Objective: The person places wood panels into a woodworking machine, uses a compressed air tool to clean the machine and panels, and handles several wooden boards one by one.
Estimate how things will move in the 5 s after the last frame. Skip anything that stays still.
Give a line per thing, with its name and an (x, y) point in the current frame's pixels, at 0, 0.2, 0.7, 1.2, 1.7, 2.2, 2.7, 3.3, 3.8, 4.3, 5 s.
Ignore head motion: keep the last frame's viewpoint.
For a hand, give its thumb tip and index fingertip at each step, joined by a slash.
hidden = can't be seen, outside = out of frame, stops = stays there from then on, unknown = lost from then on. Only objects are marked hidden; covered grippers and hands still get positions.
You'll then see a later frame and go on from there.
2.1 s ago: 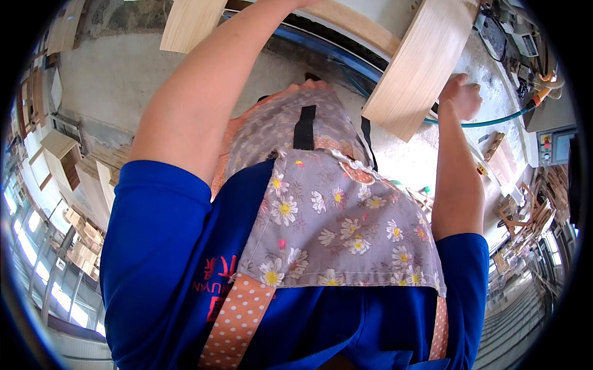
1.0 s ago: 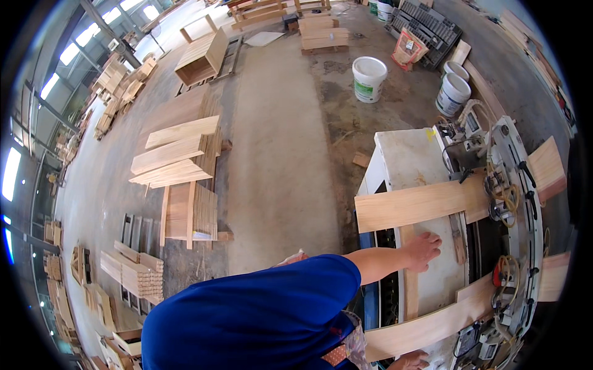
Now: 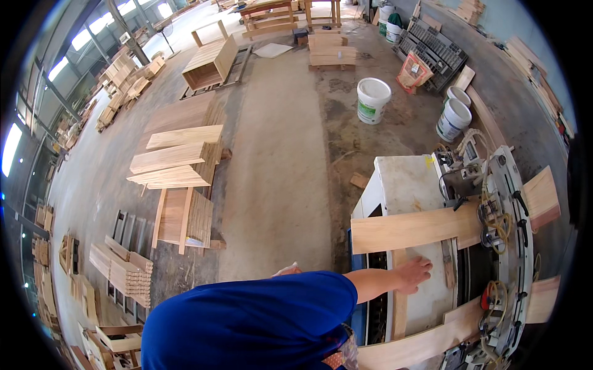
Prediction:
right hand: outside outside (410, 369)/outside (413, 365)/outside (416, 358)/(425, 364) (422, 349)/(431, 354) (421, 350)/(429, 354) (422, 348)/(428, 353) (423, 347)/(429, 352) (422, 347)/(427, 352) (421, 348)/(424, 353)

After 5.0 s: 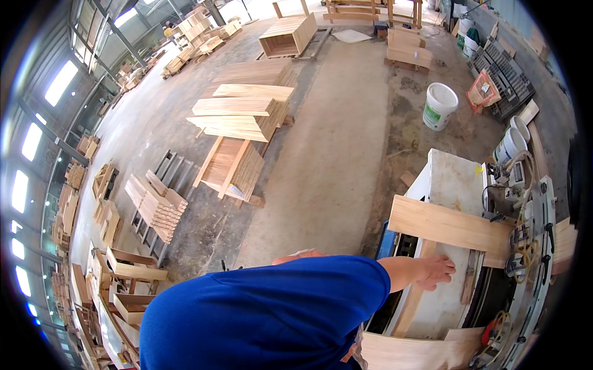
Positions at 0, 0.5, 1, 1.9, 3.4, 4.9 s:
left hand: (432, 287)/(444, 281) (433, 287)/(445, 280) (432, 288)/(445, 280) (430, 284)/(445, 276) (438, 248)/(450, 248) (430, 241)/(445, 242)
right hand: (409, 364)/(409, 369) (408, 365)/outside (406, 367)/outside outside unknown

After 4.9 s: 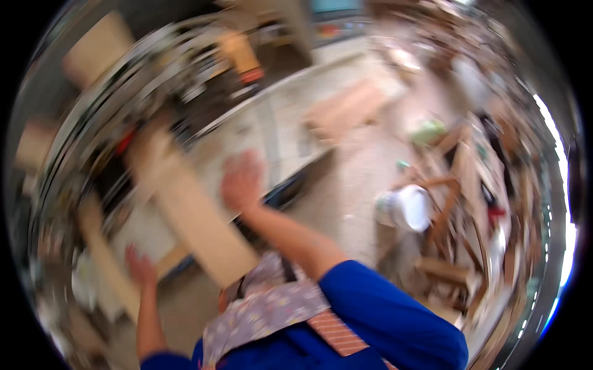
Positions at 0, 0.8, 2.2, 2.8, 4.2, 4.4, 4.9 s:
orange air blow gun with teal hose: (239, 54) (239, 54) (239, 54) (239, 54) (239, 54) (239, 54) outside
left hand: (144, 257)/(133, 246) (154, 234)/(140, 224) (156, 233)/(146, 224) (155, 227)/(146, 222) (153, 242)/(140, 232) (153, 246)/(140, 237) (158, 244)/(143, 234)
right hand: (229, 178)/(232, 160) (242, 155)/(250, 136) (237, 156)/(242, 135) (225, 163)/(223, 143) (242, 166)/(247, 147) (251, 114)/(264, 92) outside/(254, 4)

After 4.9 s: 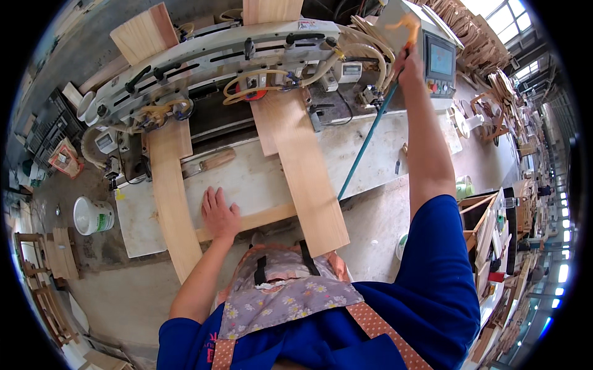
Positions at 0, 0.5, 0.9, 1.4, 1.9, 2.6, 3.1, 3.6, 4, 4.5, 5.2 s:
orange air blow gun with teal hose: (409, 31) (385, 185) (321, 268) (384, 223) (394, 233) (406, 242) (338, 251) (335, 242) (328, 245) (363, 230) (327, 235)
left hand: (232, 205)/(219, 190) (238, 207)/(225, 189) (234, 205)/(223, 188) (234, 205)/(224, 188) (219, 200)/(213, 187) (173, 187)/(155, 178) (185, 189)/(167, 173) (178, 177)/(168, 159) (181, 177)/(170, 160) stops
right hand: (411, 44)/(403, 49) (382, 197)/(371, 199) (318, 284)/(310, 268) (377, 228)/(373, 239) (382, 239)/(378, 245) (395, 245)/(387, 250) (336, 267)/(339, 272) (336, 258)/(345, 261) (327, 263)/(331, 265) (359, 242)/(363, 247) (328, 253)/(333, 251)

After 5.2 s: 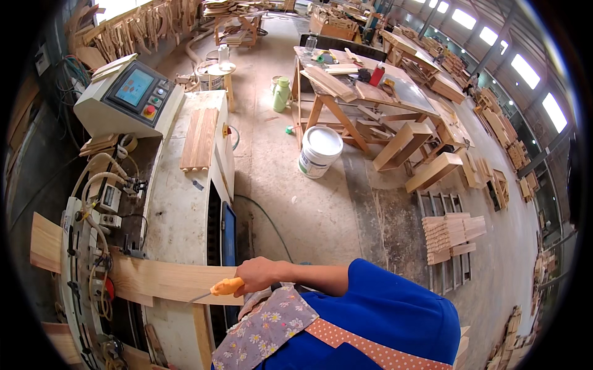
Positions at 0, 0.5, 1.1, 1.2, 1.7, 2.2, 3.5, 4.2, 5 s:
orange air blow gun with teal hose: (227, 287) (220, 287) (249, 276) (248, 256) (245, 263) (238, 269) (195, 224) (106, 134) (109, 194)
left hand: (169, 363)/(153, 367) (170, 365)/(153, 367) (169, 365)/(153, 367) (170, 365)/(153, 367) (169, 365)/(152, 366) (189, 369)/outside (177, 331)/(163, 343) (176, 330)/(162, 343) (171, 327)/(161, 340)
right hand: (239, 296)/(245, 285) (232, 294)/(239, 285) (265, 286)/(273, 274) (261, 264)/(271, 256) (257, 271)/(268, 263) (251, 279)/(256, 269) (213, 221)/(220, 222) (110, 141)/(122, 133) (191, 284)/(172, 269)

